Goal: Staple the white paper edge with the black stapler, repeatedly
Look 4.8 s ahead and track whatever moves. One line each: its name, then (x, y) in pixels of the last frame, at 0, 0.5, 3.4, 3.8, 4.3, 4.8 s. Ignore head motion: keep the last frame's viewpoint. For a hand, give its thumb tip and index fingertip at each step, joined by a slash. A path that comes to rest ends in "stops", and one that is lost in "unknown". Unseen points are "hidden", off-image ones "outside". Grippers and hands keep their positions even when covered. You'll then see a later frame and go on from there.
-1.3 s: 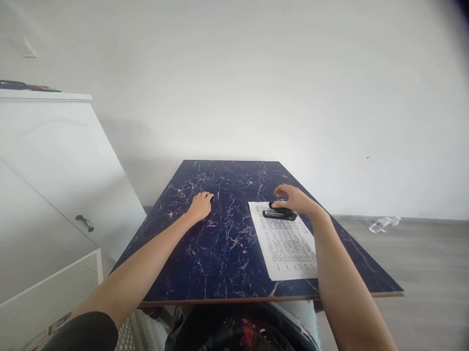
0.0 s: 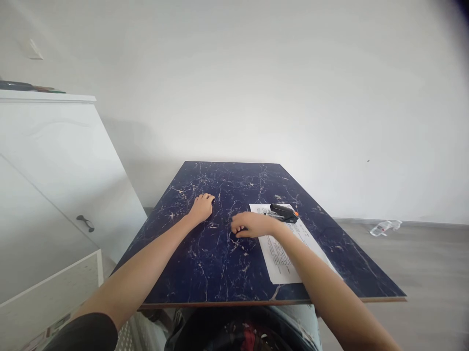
black stapler: (283, 213) (279, 213) (208, 207) (202, 205) (230, 207) (245, 199)
white printed paper sheets: (291, 243) (291, 243) (291, 243) (199, 233) (233, 235) (238, 232)
left hand: (210, 203)/(215, 199) (257, 271)/(256, 276) outside outside outside (283, 343)/(287, 342)
right hand: (239, 236)/(239, 236) (288, 220)/(281, 214) (202, 188)/(204, 192) (199, 211)/(198, 202) (227, 212)/(227, 205) (242, 202)/(242, 196)

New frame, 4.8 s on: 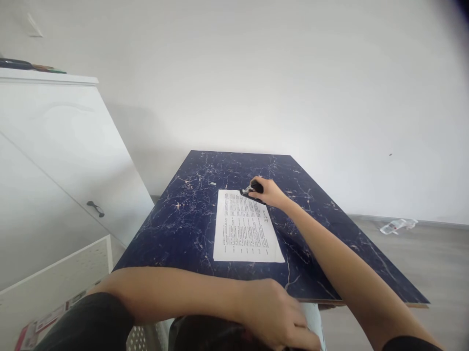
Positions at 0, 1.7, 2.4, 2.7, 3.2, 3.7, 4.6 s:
black stapler: (254, 191) (288, 201) (288, 202) (288, 203) (287, 205) stops
left hand: (291, 340)/(296, 340) (236, 200)/(234, 191) (228, 199)/(229, 191) (231, 197)/(231, 192) (232, 197)/(236, 193) (233, 197)/(237, 193) (235, 200)/(239, 196)
right hand: (251, 194)/(251, 188) (284, 200)/(283, 196) (284, 201)/(282, 196) (285, 201)/(283, 196) (283, 204)/(278, 198) (282, 204)/(276, 200) (285, 194)/(285, 203)

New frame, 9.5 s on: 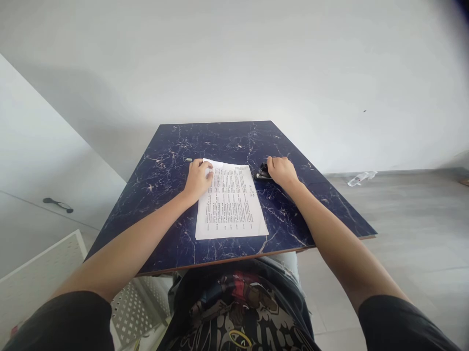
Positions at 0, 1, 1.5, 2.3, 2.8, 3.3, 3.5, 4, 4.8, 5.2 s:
black stapler: (264, 172) (271, 172) (242, 171) (237, 175) (237, 176) (237, 175) (237, 175) (238, 175) (233, 174) (233, 175)
left hand: (211, 173)/(213, 169) (228, 191)/(233, 188) (218, 176)/(223, 173) (219, 180)/(222, 171) (203, 157)/(214, 165) (193, 154)/(210, 163) (195, 154)/(211, 163) (198, 155)/(211, 163) (199, 156)/(219, 162) (200, 157)/(219, 163)
right hand: (268, 159)/(267, 168) (277, 174)/(275, 171) (247, 173)/(245, 168) (249, 168)/(244, 170) (248, 169)/(244, 171) (247, 169)/(244, 171) (246, 170)/(244, 171) (242, 182)/(245, 176) (243, 185)/(231, 183) (243, 186)/(229, 187)

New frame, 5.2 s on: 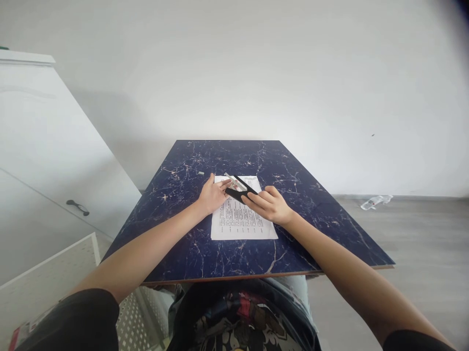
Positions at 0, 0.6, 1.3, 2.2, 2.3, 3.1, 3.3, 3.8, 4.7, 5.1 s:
small silver staple strip: (201, 174) (201, 174) (201, 174) (201, 174) (201, 174) (201, 174) (201, 174) (200, 172) (203, 171) (227, 179)
small silver staple strip: hidden hidden hidden hidden hidden hidden (255, 180) (286, 179) stops
left hand: (214, 172)/(230, 177) (215, 173)/(229, 179) (218, 177)/(220, 176) (235, 188)/(236, 182) (236, 190)/(237, 183) (248, 204)/(250, 195) (240, 195)/(241, 188) (197, 172)/(200, 167) (203, 172)/(206, 171) (224, 182)/(229, 179)
right hand: (253, 201)/(240, 201) (251, 206)/(237, 206) (260, 192)/(249, 188) (247, 199)/(249, 194) (246, 200)/(249, 195) (250, 201)/(242, 199) (261, 185)/(256, 183) (288, 181)/(288, 180) (292, 178)/(288, 177) (266, 181)/(263, 178)

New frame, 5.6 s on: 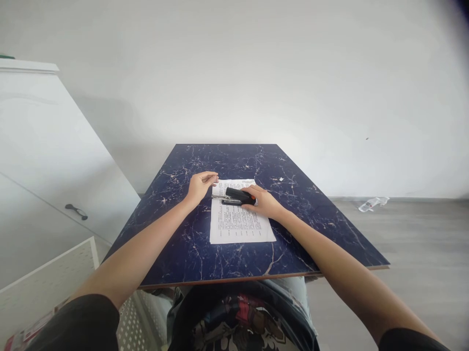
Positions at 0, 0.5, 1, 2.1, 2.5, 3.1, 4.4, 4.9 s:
small silver staple strip: (217, 176) (221, 177) (226, 189) (225, 191) (225, 191) hidden hidden hidden
left hand: (217, 176)/(218, 176) (223, 180)/(222, 176) (224, 194)/(228, 188) (225, 196)/(228, 191) (224, 197)/(227, 193) (217, 197)/(218, 190) (229, 193)/(229, 192) (230, 197)/(227, 192)

